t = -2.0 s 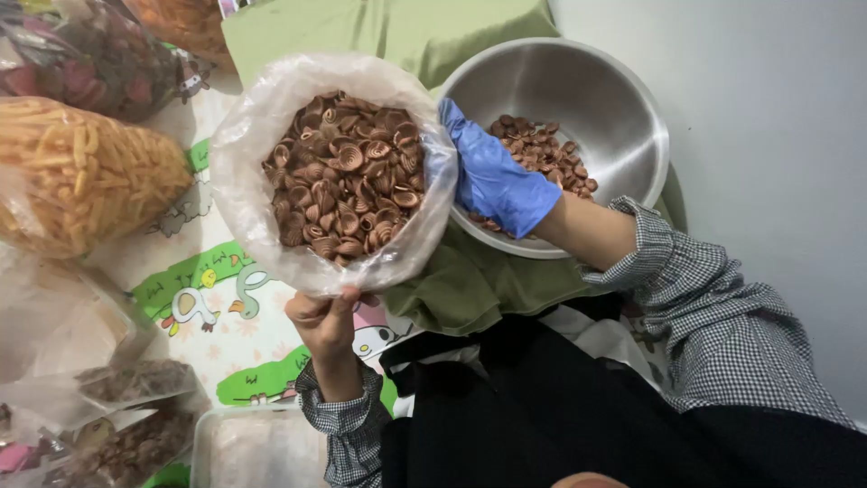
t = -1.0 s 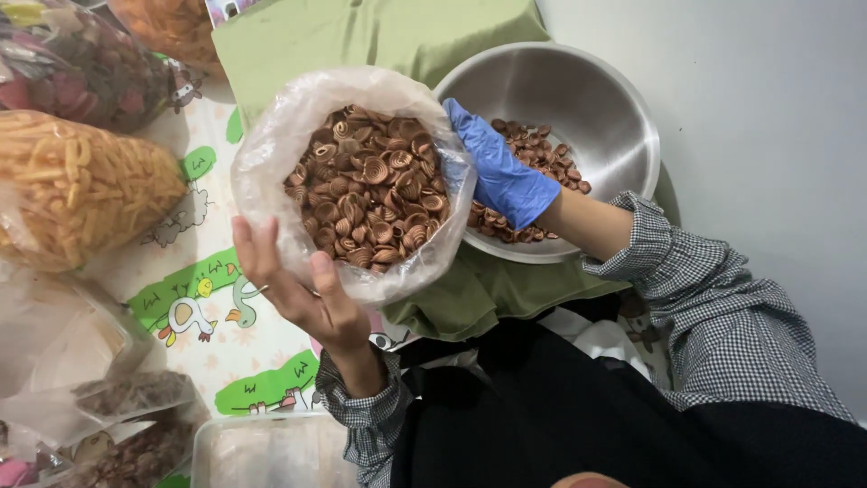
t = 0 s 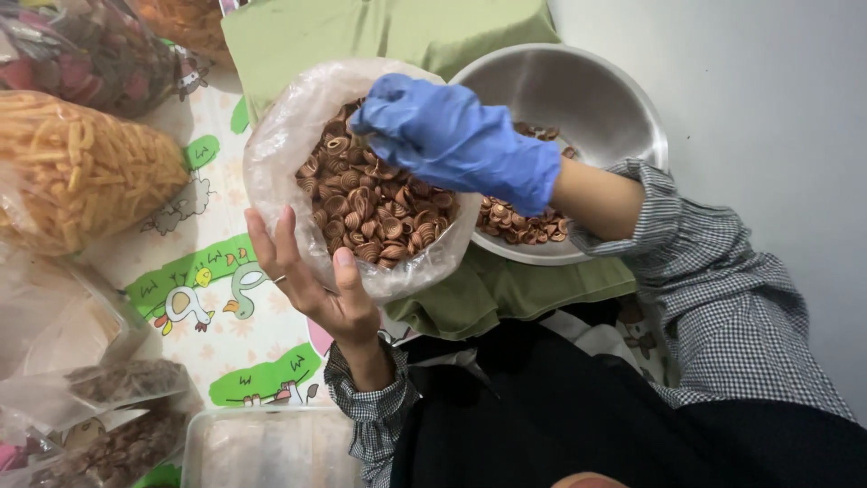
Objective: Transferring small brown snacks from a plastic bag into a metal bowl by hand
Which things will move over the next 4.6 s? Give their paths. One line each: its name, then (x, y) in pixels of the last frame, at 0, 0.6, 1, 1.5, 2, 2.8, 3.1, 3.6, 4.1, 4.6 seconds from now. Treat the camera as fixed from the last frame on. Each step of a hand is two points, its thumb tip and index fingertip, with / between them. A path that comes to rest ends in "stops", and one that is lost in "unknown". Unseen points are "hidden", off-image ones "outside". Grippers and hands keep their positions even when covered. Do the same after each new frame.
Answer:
handful of brown shell-shaped snacks: hidden hidden hidden hidden hidden (355, 199) (345, 191) (462, 56) (522, 134) hidden
left hand: (338, 252)/(288, 213) (338, 254)/(290, 215) (340, 251)/(291, 212) (337, 253)/(287, 214) (330, 256)/(282, 217) (333, 250)/(280, 218) (341, 250)/(285, 215) (335, 256)/(286, 221) (348, 254)/(291, 218) (350, 265)/(297, 226)
right hand: (375, 126)/(377, 139) (461, 11)/(469, 44) (573, 13)/(578, 16) (456, 63)/(457, 39) (368, 245)/(304, 175) (349, 223)/(333, 191) (343, 201)/(332, 172) (438, 60)/(443, 76) (515, 146)/(507, 116) (482, 128)/(467, 117)

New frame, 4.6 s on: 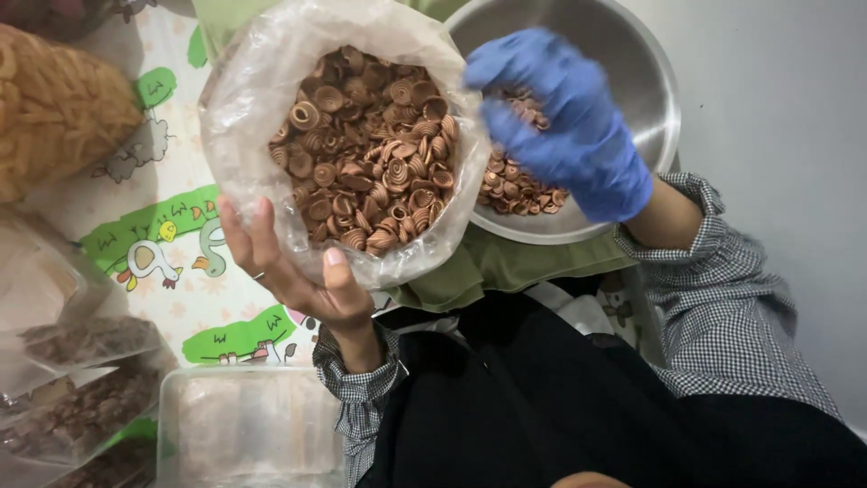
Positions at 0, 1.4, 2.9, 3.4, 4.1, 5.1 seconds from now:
handful of brown shell-shaped snacks: hidden hidden (368, 129) (362, 131) (548, 81) hidden
left hand: (327, 252)/(264, 205) (310, 211)/(306, 172) (346, 233)/(328, 196) (339, 233)/(325, 196) (336, 233)/(329, 205) (340, 237)/(320, 196)
right hand: (485, 97)/(469, 83) (352, 217)/(320, 169) (344, 146)/(321, 118) (338, 144)/(312, 118) (525, 99)/(526, 73) (369, 205)/(316, 106)

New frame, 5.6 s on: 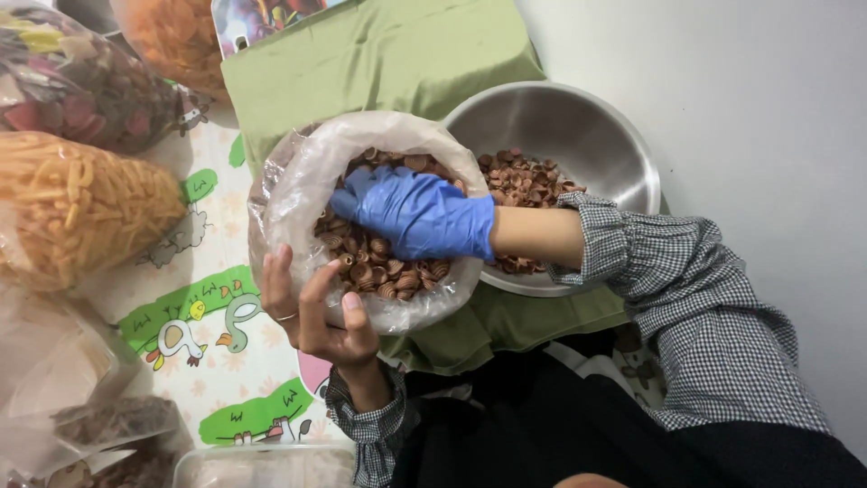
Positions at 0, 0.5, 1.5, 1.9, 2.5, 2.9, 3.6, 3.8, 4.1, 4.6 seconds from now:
handful of brown shell-shaped snacks: hidden (363, 231) (426, 166) (513, 157) hidden hidden hidden hidden hidden hidden
right hand: (375, 254)/(325, 191) (349, 236)/(317, 192) (421, 177)/(401, 175) (506, 177)/(490, 157) (458, 190)/(459, 169) (366, 287)/(336, 187) (367, 261)/(307, 227) (380, 246)/(337, 223) (419, 194)/(413, 190) (370, 275)/(334, 190)

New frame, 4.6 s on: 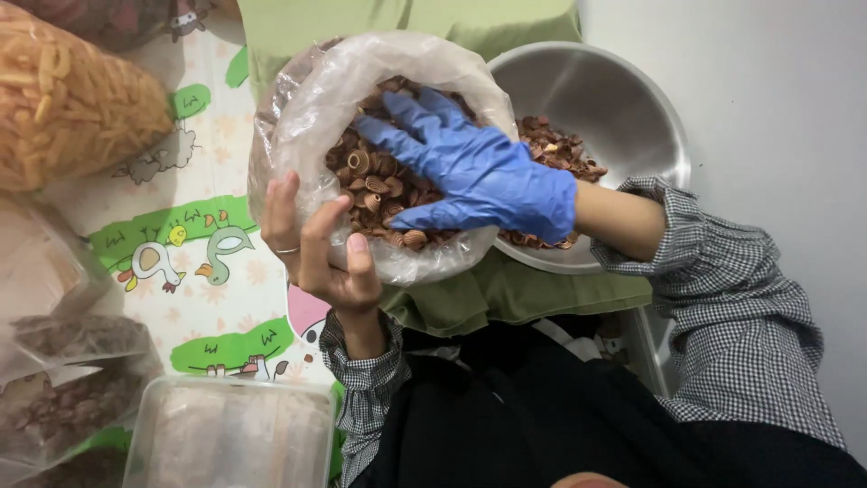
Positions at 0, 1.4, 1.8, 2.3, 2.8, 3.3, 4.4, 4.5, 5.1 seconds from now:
clear plastic bag of brown snacks: (383, 159) (391, 159) (391, 158) (394, 156) (401, 156) (404, 150) (391, 156) stops
handful of brown shell-shaped snacks: hidden hidden hidden (388, 154) (545, 80) (558, 118) hidden hidden hidden
right hand: (390, 220)/(362, 119) (386, 236)/(327, 167) (399, 230)/(329, 165) (375, 165)/(351, 123) (510, 76)/(505, 85) (546, 124)/(542, 111) (422, 175)/(427, 100) (403, 191)/(401, 91) (402, 223)/(385, 139)

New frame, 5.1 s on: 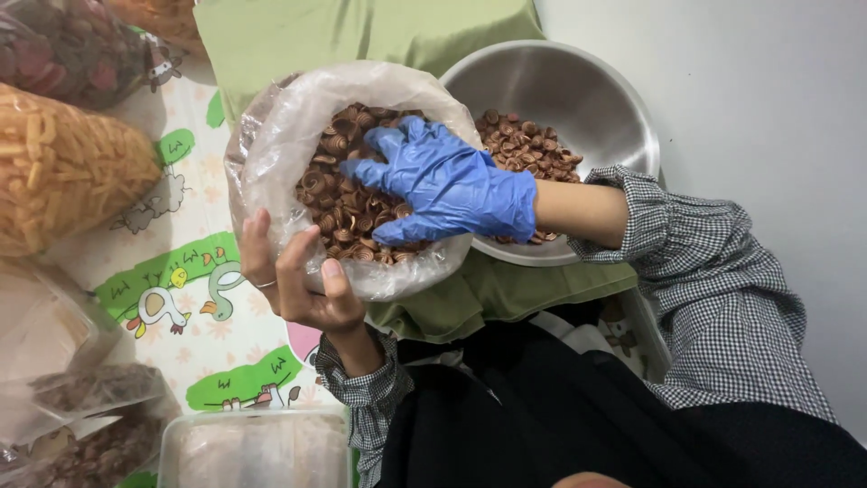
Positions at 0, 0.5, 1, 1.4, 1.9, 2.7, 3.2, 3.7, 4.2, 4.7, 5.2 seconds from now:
handful of brown shell-shaped snacks: hidden hidden hidden (358, 202) (388, 155) hidden hidden hidden hidden hidden hidden
right hand: (374, 241)/(347, 162) (368, 238)/(345, 168) (368, 239)/(331, 181) (357, 227)/(328, 189) (375, 154)/(356, 134) (498, 101)/(496, 80) (339, 258)/(280, 177) (389, 175)/(353, 137) (365, 233)/(304, 146) (365, 221)/(302, 148) (351, 199)/(315, 157)

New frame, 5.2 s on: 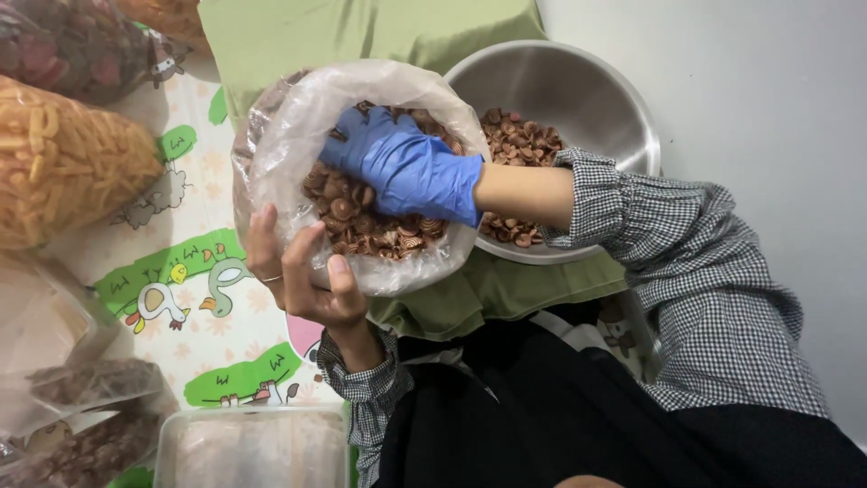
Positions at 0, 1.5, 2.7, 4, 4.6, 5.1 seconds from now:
right hand: (358, 198)/(323, 155) (511, 120)/(507, 86) (356, 207)/(374, 137) (333, 228)/(298, 179) (402, 244)/(341, 144) (378, 244)/(325, 142)

